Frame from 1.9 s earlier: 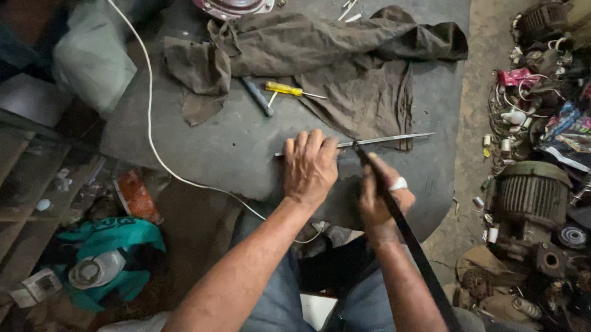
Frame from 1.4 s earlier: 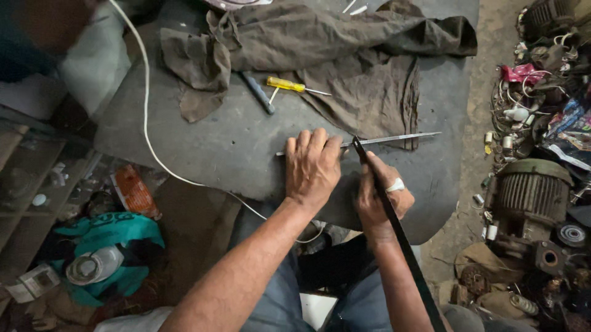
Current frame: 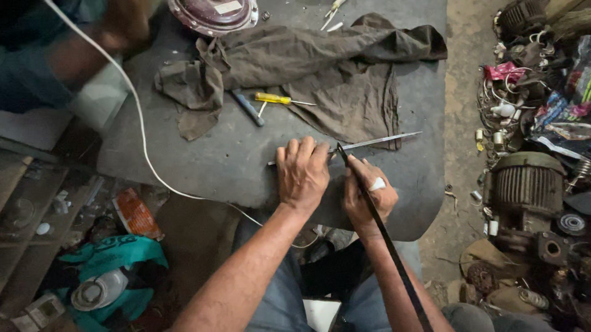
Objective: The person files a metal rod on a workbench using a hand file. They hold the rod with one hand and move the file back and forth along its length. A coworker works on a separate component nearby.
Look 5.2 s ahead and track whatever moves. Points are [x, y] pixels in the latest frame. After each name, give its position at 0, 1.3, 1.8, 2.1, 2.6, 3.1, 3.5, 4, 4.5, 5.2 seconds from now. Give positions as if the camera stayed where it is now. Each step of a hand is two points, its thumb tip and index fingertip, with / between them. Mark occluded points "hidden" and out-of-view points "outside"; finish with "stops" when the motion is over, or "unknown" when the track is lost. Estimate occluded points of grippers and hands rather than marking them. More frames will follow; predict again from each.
black hacksaw: [383, 235] [385, 233] [387, 231] [388, 236] [391, 236] [393, 234] [396, 235] [396, 237] [386, 237] [390, 238]

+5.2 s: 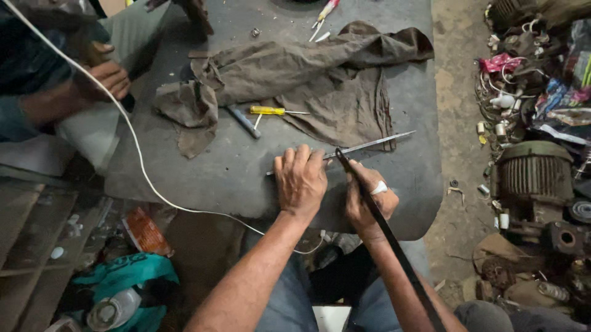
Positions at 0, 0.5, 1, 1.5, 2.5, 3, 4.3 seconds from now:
black hacksaw: [391, 239] [389, 235] [386, 237] [381, 236] [377, 234] [380, 235] [382, 233]
right hand: [353, 172]/[353, 162] [351, 172]/[352, 161] [346, 172]/[346, 162] [343, 175]/[344, 164] [342, 173]/[341, 162] [341, 174]/[341, 165] [347, 174]/[347, 163]

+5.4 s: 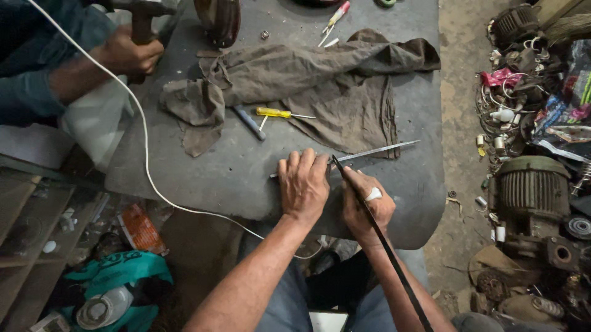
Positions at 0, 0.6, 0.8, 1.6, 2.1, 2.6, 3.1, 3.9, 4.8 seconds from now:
black hacksaw: [383, 242] [384, 239] [384, 240] [387, 242] [380, 240] [368, 206] [373, 211] [389, 245] [406, 236]
thin pointed metal file: [344, 159] [344, 158] [343, 157] [344, 158] [343, 157] [352, 159] [363, 165] [341, 156] [344, 156]
left hand: [324, 164]/[324, 159] [323, 163]/[324, 158] [324, 163]/[324, 159] [323, 164]/[324, 159] [324, 163]/[323, 163] [328, 171]/[331, 159] [336, 173]/[338, 168] [314, 169]/[314, 155] [318, 165]/[308, 154]
right hand: [346, 182]/[347, 171] [344, 179]/[347, 168] [347, 179]/[347, 169] [349, 180]/[351, 170] [345, 180]/[346, 170] [361, 185]/[356, 170] [359, 192]/[361, 177] [347, 183]/[353, 175] [362, 168]/[365, 161]

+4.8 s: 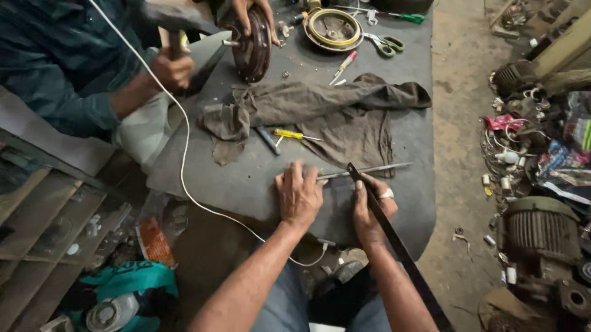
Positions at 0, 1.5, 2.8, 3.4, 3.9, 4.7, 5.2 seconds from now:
black hacksaw: [398, 245] [373, 232] [373, 236] [371, 238] [372, 235] [363, 232] [370, 242]
right hand: [361, 184]/[363, 178] [345, 189]/[346, 177] [342, 187]/[344, 177] [341, 187]/[344, 177] [340, 187]/[343, 177] [344, 199]/[346, 186] [341, 189]/[343, 178]

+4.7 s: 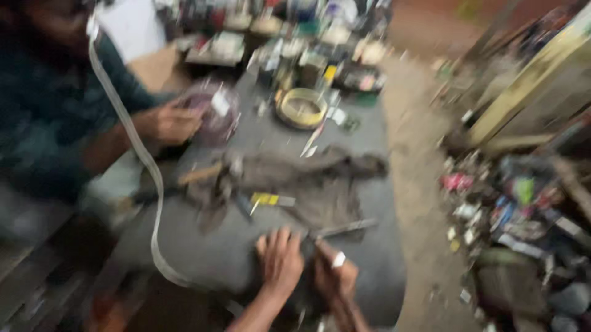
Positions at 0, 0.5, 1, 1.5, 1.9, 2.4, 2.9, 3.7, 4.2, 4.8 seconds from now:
black hacksaw: [340, 290] [348, 302] [348, 297] [345, 293] [346, 293] [347, 292] [344, 294] [354, 299] [330, 285] [333, 290]
left hand: [294, 249]/[297, 238] [294, 237]/[296, 232] [295, 236]/[295, 231] [296, 236]/[295, 230] [295, 236]/[295, 229] [296, 235]/[295, 229] [294, 236]/[295, 229] [295, 237]/[294, 231] [295, 242]/[297, 231] [295, 252]/[298, 238]
right hand: [319, 256]/[320, 243] [315, 247]/[317, 236] [318, 247]/[321, 236] [316, 247]/[318, 237] [316, 245]/[318, 236] [317, 245]/[318, 235] [316, 245]/[317, 234] [318, 243]/[319, 234] [315, 251]/[316, 235] [324, 258]/[321, 247]

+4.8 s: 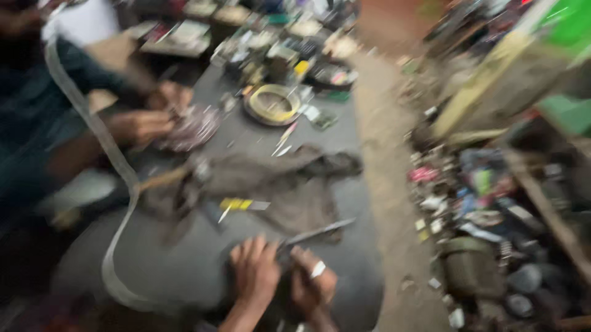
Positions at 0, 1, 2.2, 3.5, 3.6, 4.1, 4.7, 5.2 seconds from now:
black hacksaw: [312, 290] [333, 296] [328, 298] [324, 298] [320, 298] [319, 297] [328, 296] [331, 298]
thin pointed metal file: [297, 239] [294, 226] stops
left hand: [272, 254]/[275, 239] [272, 240]/[271, 235] stops
right hand: [302, 258]/[298, 247] [294, 244]/[296, 234] [290, 245]/[290, 235] [288, 246]/[289, 236] [287, 247]/[288, 237] [288, 248]/[288, 238] [293, 246]/[293, 235] [291, 246]/[293, 236]

